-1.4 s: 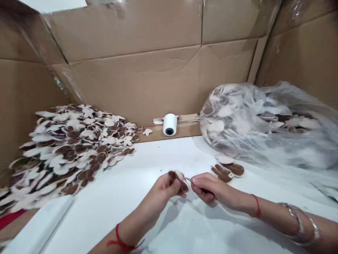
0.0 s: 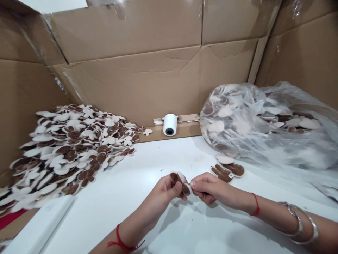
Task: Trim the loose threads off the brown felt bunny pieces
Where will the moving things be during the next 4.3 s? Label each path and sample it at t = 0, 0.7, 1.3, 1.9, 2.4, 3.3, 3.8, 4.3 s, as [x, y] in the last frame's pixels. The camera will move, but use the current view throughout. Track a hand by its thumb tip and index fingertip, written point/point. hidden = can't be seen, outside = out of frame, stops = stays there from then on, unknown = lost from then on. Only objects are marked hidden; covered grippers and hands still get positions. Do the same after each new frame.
brown felt bunny piece: [181, 183] [180, 182] [186, 185] [187, 186] [187, 185] [183, 182] [174, 174] [184, 183]
red thread snips: [194, 186] [198, 179] [203, 174] [204, 173] [206, 173] [208, 175] [204, 168] [200, 171]
left hand: [185, 181]/[187, 188] [184, 178]/[185, 186] [189, 183]/[190, 186] [190, 182]/[188, 191] [191, 183]/[190, 186] [187, 179]/[184, 182] [177, 171]/[176, 172] [188, 186]/[185, 176]
right hand: [189, 184]/[203, 195] [192, 175]/[204, 188] [187, 186]/[193, 189] [193, 184]/[195, 187] [192, 181]/[195, 185] [194, 177]/[194, 183] [192, 171]/[193, 176] [189, 175]/[197, 183]

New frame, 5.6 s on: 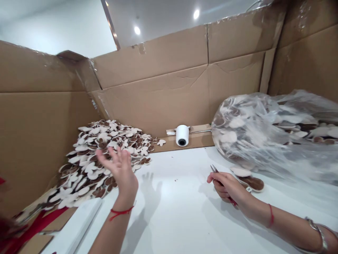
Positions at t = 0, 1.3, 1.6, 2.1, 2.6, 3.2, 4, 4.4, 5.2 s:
brown felt bunny piece with white label: [244, 186] [238, 189] [238, 185] [221, 190] [210, 219] [207, 204] [202, 201] [200, 200] [202, 209]
red thread snips: [222, 183] [213, 202] [205, 193] [192, 178] stops
left hand: [127, 148]/[98, 150] [199, 204]/[200, 203] [195, 195]/[195, 196] [187, 179]/[188, 176] [197, 183]/[193, 194] [195, 192]/[192, 205] [201, 187]/[204, 200] [199, 189]/[196, 192] [192, 205]/[206, 218]
right hand: [211, 177]/[211, 183] [229, 179]/[220, 178] [240, 184]/[232, 179] [220, 187]/[221, 182] [209, 211]/[209, 206] [212, 193]/[215, 191] [208, 197]/[207, 193] [208, 202]/[210, 197] [209, 205]/[206, 215]

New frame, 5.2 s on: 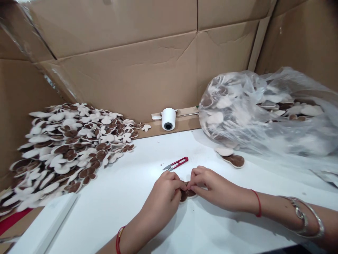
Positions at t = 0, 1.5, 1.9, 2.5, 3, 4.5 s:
brown felt bunny piece with white label: [186, 193] [183, 193] [184, 192] [183, 191] [184, 191] [196, 208]
left hand: [176, 190]/[190, 201] [168, 190]/[184, 200] [168, 190]/[181, 199] [178, 188]/[181, 201] [184, 199]/[187, 199] [186, 213]/[192, 213]
right hand: [194, 188]/[190, 197] [193, 189]/[194, 197] [193, 189]/[194, 198] [192, 191]/[194, 198] [193, 194]/[193, 197] [174, 159]/[175, 162]

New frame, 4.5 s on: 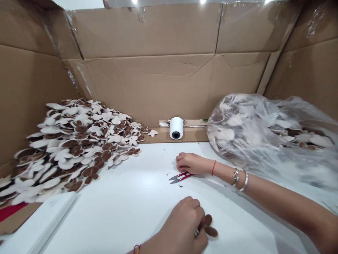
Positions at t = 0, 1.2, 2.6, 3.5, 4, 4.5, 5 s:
brown felt bunny piece with white label: [206, 226] [210, 208] [217, 212] [193, 183] [195, 196] [214, 214] [190, 182]
left hand: [195, 231]/[202, 232] [201, 208]/[212, 206] [204, 212]/[218, 203] [191, 186]/[192, 185] [192, 201]/[198, 200] [212, 218]/[215, 218] [188, 187]/[190, 186]
right hand: [182, 169]/[183, 173] [206, 188]/[199, 184] [212, 200]/[220, 204] [206, 202]/[209, 209] [211, 207]/[210, 214] [208, 199]/[208, 200] [208, 208]/[217, 219]

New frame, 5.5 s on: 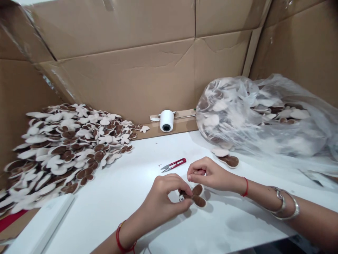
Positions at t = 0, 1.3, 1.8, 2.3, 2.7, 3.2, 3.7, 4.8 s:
brown felt bunny piece with white label: [193, 196] [176, 171] [190, 196] [178, 174] [185, 176] [184, 177] [182, 174] [179, 174]
left hand: [189, 199]/[193, 200] [174, 175]/[175, 173] [188, 201]/[189, 198] [186, 181]/[173, 173] [183, 173]/[181, 171] [180, 174]/[173, 175] [181, 172]/[182, 180] [182, 173]/[183, 176]
right hand: [189, 180]/[192, 183] [191, 192]/[202, 197] [191, 185]/[195, 192] [182, 182]/[180, 186] [185, 178]/[180, 180] [186, 177]/[183, 180] [186, 172]/[189, 177] [185, 176]/[188, 178]

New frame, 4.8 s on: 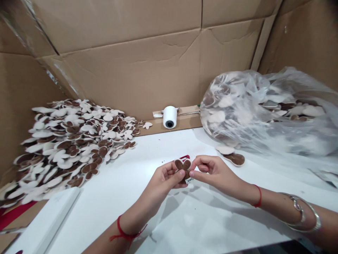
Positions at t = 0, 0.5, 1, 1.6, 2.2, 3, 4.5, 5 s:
brown felt bunny piece with white label: [183, 171] [182, 170] [176, 168] [181, 171] [169, 160] [175, 166] [176, 169] [188, 178]
red thread snips: [183, 158] [183, 158] [183, 158] [174, 154] [201, 162] [192, 168] [192, 170] [202, 161]
left hand: [186, 170]/[187, 173] [185, 167]/[185, 172] [181, 165]/[180, 171] [184, 166]/[182, 174] [171, 157]/[175, 157] [176, 160]/[182, 163] [178, 163]/[183, 167] [190, 172]/[190, 181]
right hand: [189, 174]/[192, 175] [190, 172]/[189, 178] [194, 159]/[189, 154] [180, 152]/[179, 151] [193, 155]/[191, 167] [191, 169]/[203, 178] [192, 172]/[203, 182] [190, 168]/[191, 173]

